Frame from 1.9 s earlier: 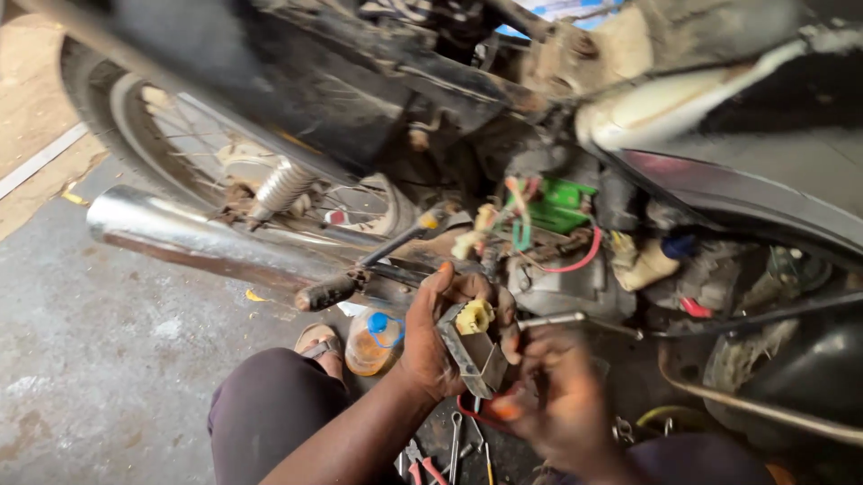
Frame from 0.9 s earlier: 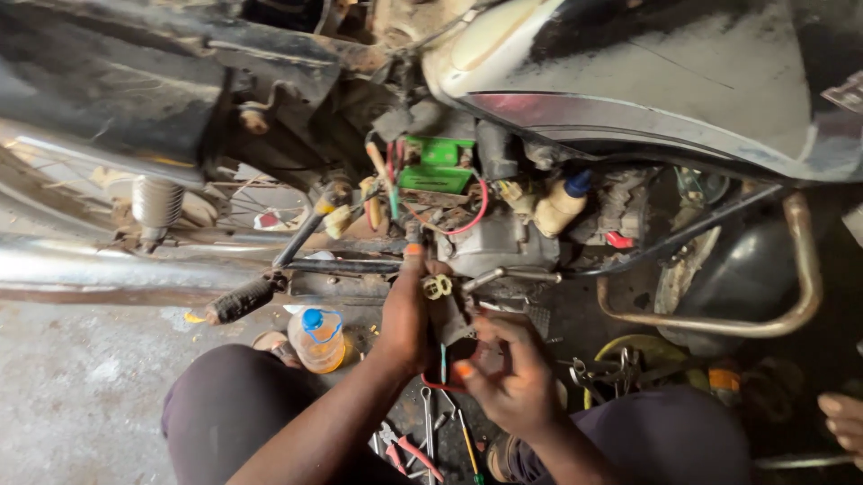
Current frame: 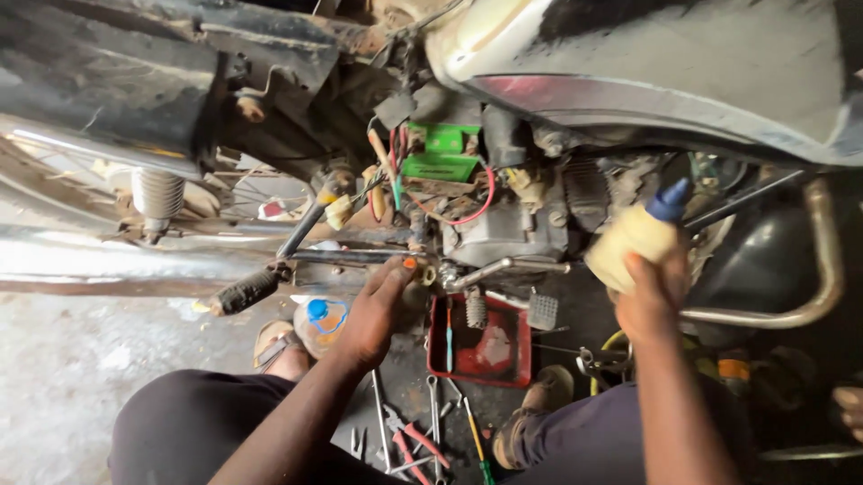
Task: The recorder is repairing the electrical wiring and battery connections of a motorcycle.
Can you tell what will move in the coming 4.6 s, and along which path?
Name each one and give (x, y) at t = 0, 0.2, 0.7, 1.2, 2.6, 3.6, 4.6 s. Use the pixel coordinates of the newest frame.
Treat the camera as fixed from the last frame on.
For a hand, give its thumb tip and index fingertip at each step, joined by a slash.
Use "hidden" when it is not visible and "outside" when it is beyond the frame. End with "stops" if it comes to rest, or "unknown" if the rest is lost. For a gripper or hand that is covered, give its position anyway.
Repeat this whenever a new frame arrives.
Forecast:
grey finned regulator with yellow socket: (421, 282) (411, 274) (418, 276) (421, 275) (421, 303) (426, 291) (449, 308)
cream squeeze bottle with blue nozzle: (636, 240) (549, 314) (501, 320) (510, 324) (523, 332) (525, 336) (544, 336)
left hand: (404, 266)/(422, 263) (395, 258)/(413, 258) (413, 266)/(406, 272) (437, 285)/(416, 260) (418, 269)/(432, 290) (441, 296)/(431, 286) (452, 284)/(461, 297)
right hand: (621, 254)/(642, 214) (559, 337)/(558, 287) (493, 346)/(505, 289) (502, 349)/(511, 291) (508, 360)/(515, 297) (515, 366)/(519, 306) (535, 359)/(529, 307)

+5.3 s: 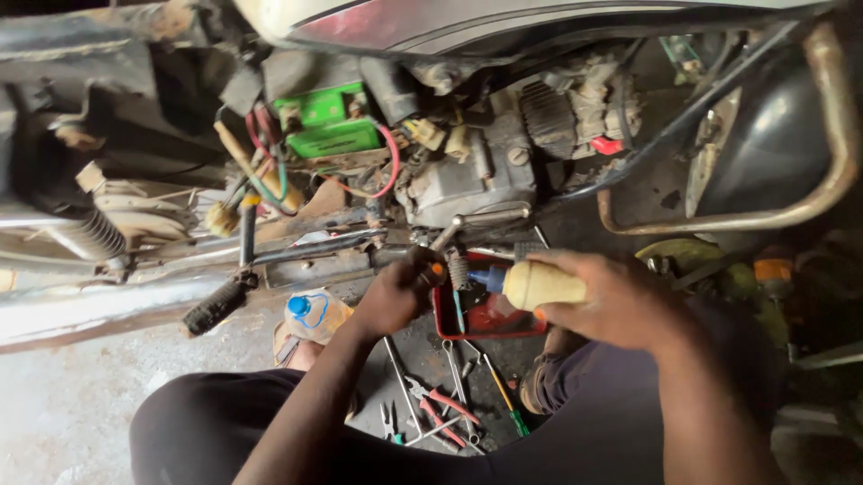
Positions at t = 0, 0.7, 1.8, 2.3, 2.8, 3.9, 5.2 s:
grey finned regulator with yellow socket: (427, 278) (490, 290) (546, 136) (478, 164) stops
cream squeeze bottle with blue nozzle: (537, 284) (669, 219) (683, 207) (626, 244) (432, 277) (379, 256) (378, 252)
wire bundle with cream connector: (221, 218) (221, 218) (221, 218) (266, 208) (301, 199) (313, 209) (315, 199)
left hand: (438, 272)/(442, 268) (499, 308)/(489, 302) (534, 157)/(527, 120) (274, 225)/(254, 203) (307, 206)/(325, 217) (316, 200)/(333, 200) (309, 197)/(330, 222)
right hand: (540, 312)/(530, 259) (687, 251)/(675, 185) (699, 236)/(680, 176) (646, 273)/(621, 203) (432, 312)/(431, 236) (381, 290)/(379, 210) (377, 285)/(376, 208)

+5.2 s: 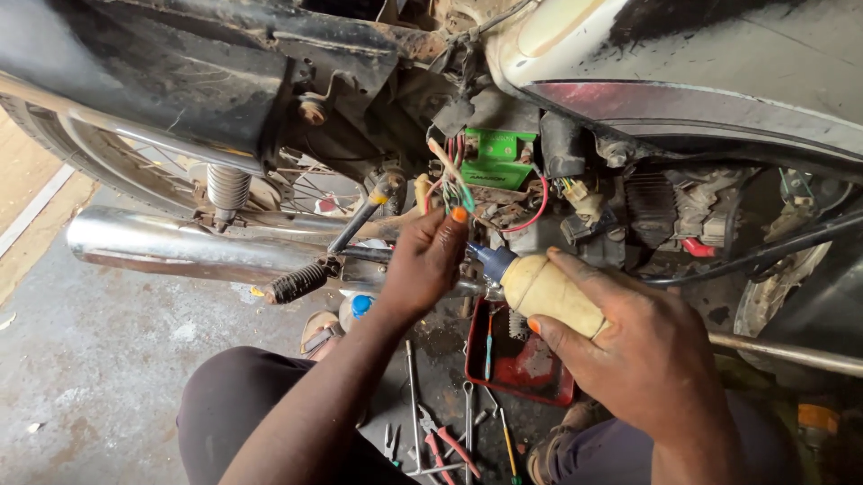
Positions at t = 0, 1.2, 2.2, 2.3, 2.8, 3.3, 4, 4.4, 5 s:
cream squeeze bottle with blue nozzle: (546, 291) (577, 298) (647, 252) (649, 251) (635, 257) (642, 289) (662, 290) (654, 317) (641, 321)
wire bundle with cream connector: (456, 218) (470, 235) (467, 220) (473, 221) (482, 224) (494, 240) (492, 245) (499, 247) (498, 243)
left hand: (459, 216)/(465, 243) (469, 243)/(487, 207) (458, 253)/(477, 222) (460, 259)/(484, 223) (495, 254)/(493, 233) (493, 253)/(496, 232) (481, 248)/(500, 219) (491, 224)/(510, 229) (492, 223)/(507, 232)
right hand: (537, 321)/(554, 251) (562, 327)/(583, 260) (687, 266)/(666, 234) (701, 260)/(666, 232) (665, 277)/(643, 241) (636, 320)/(689, 267) (657, 324)/(702, 260) (636, 357)/(710, 292) (622, 360)/(701, 298)

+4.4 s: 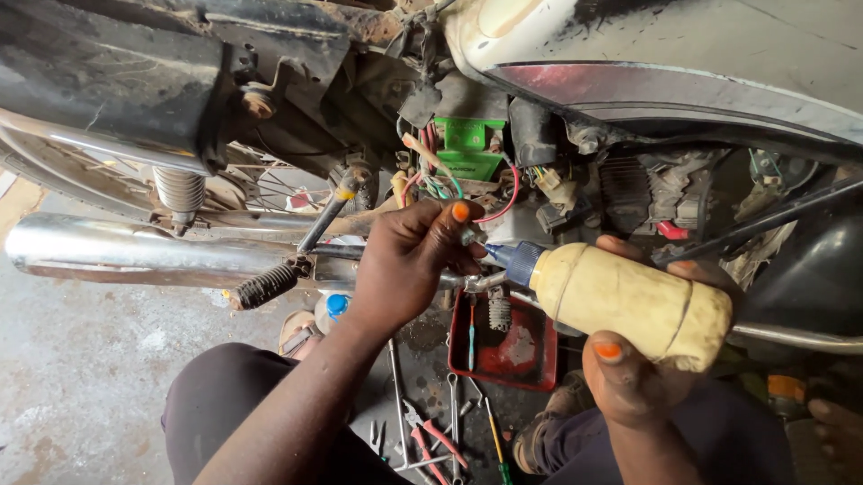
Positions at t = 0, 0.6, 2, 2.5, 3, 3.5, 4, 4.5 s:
cream squeeze bottle with blue nozzle: (623, 302) (610, 307) (472, 333) (431, 381) (430, 389) (428, 402) stops
wire bundle with cream connector: (469, 236) (468, 230) (427, 204) (382, 191) (378, 183) (376, 199) stops
left hand: (459, 213)/(481, 217) (461, 212)/(478, 220) (436, 199)/(416, 218) (411, 195)/(419, 219) (417, 206)/(416, 225) (426, 189)/(431, 205) (420, 193)/(418, 203) (424, 188)/(421, 199)
right hand: (607, 343)/(681, 272) (593, 348)/(671, 279) (468, 345)/(470, 301) (423, 389)/(432, 385) (408, 400)/(414, 378) (477, 285)/(531, 220) (452, 288)/(455, 234) (490, 382)/(489, 361)

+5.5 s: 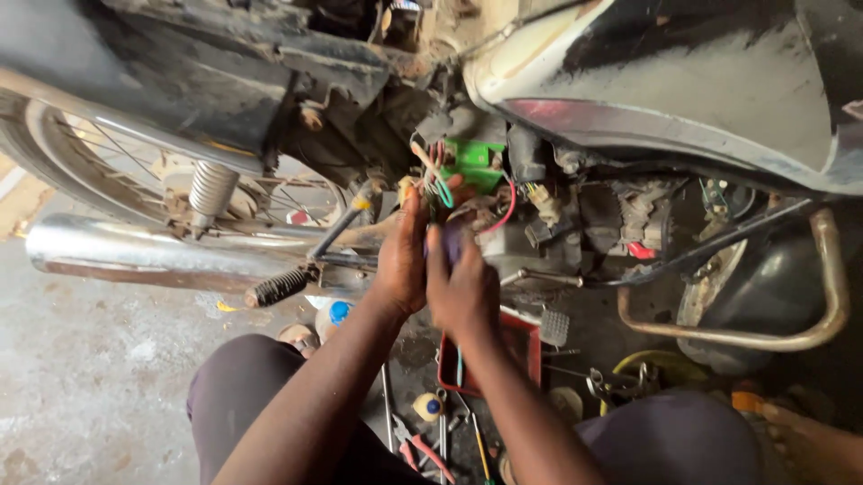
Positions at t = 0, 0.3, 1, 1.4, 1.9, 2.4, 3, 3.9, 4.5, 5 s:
wire bundle with cream connector: (437, 202) (405, 230) (405, 230) (405, 230) (405, 230) (405, 230) (400, 194) (440, 208) (440, 210) (454, 227)
purple cloth: (445, 244) (432, 263) (454, 300) (570, 279) (446, 305) (438, 314) (421, 324) (486, 231) (458, 254) (464, 278)
left hand: (409, 191)/(458, 183) (425, 234)/(481, 223) (537, 373)/(489, 345) (256, 152)/(294, 168) (260, 156)/(292, 173) (289, 157)/(316, 183) (410, 210)/(383, 195) (453, 222)/(454, 228) (448, 222)/(443, 230) (438, 215)/(445, 216)
right hand: (440, 236)/(453, 227) (437, 291)/(438, 263) (499, 292)/(484, 276) (534, 292)/(555, 259) (464, 319)/(458, 285) (452, 328)/(442, 298) (440, 300)/(438, 291) (483, 253)/(490, 231) (487, 214)/(478, 207) (499, 238)/(480, 232)

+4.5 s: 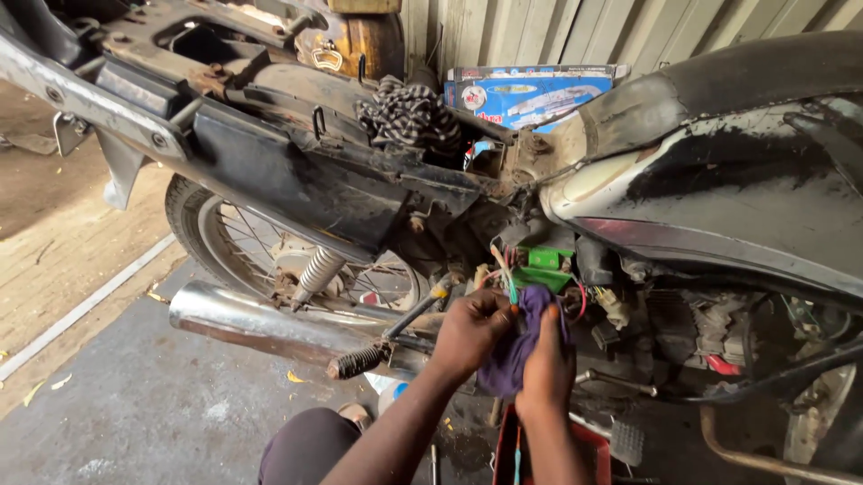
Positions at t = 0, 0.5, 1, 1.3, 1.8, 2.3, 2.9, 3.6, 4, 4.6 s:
wire bundle with cream connector: (510, 302) (520, 318) (539, 316) (519, 296) (509, 300) (480, 297) (480, 297) (496, 279) (468, 305) (468, 305)
purple cloth: (519, 344) (522, 368) (536, 303) (543, 302) hidden hidden hidden hidden outside (525, 373)
left hand: (513, 313)/(509, 320) (505, 306)/(511, 308) (521, 308)/(520, 320) (516, 303)/(538, 299) (509, 294)/(513, 308) (451, 251)/(456, 257) (473, 282)/(470, 296) (497, 282)/(489, 293) (492, 284)/(485, 286) (534, 361)/(531, 346)
right hand: (549, 312)/(540, 304) (558, 334)/(541, 327) (559, 304)/(557, 303) (512, 343)/(533, 318) outside outside (621, 362)/(615, 359) outside outside (615, 349)/(623, 317)

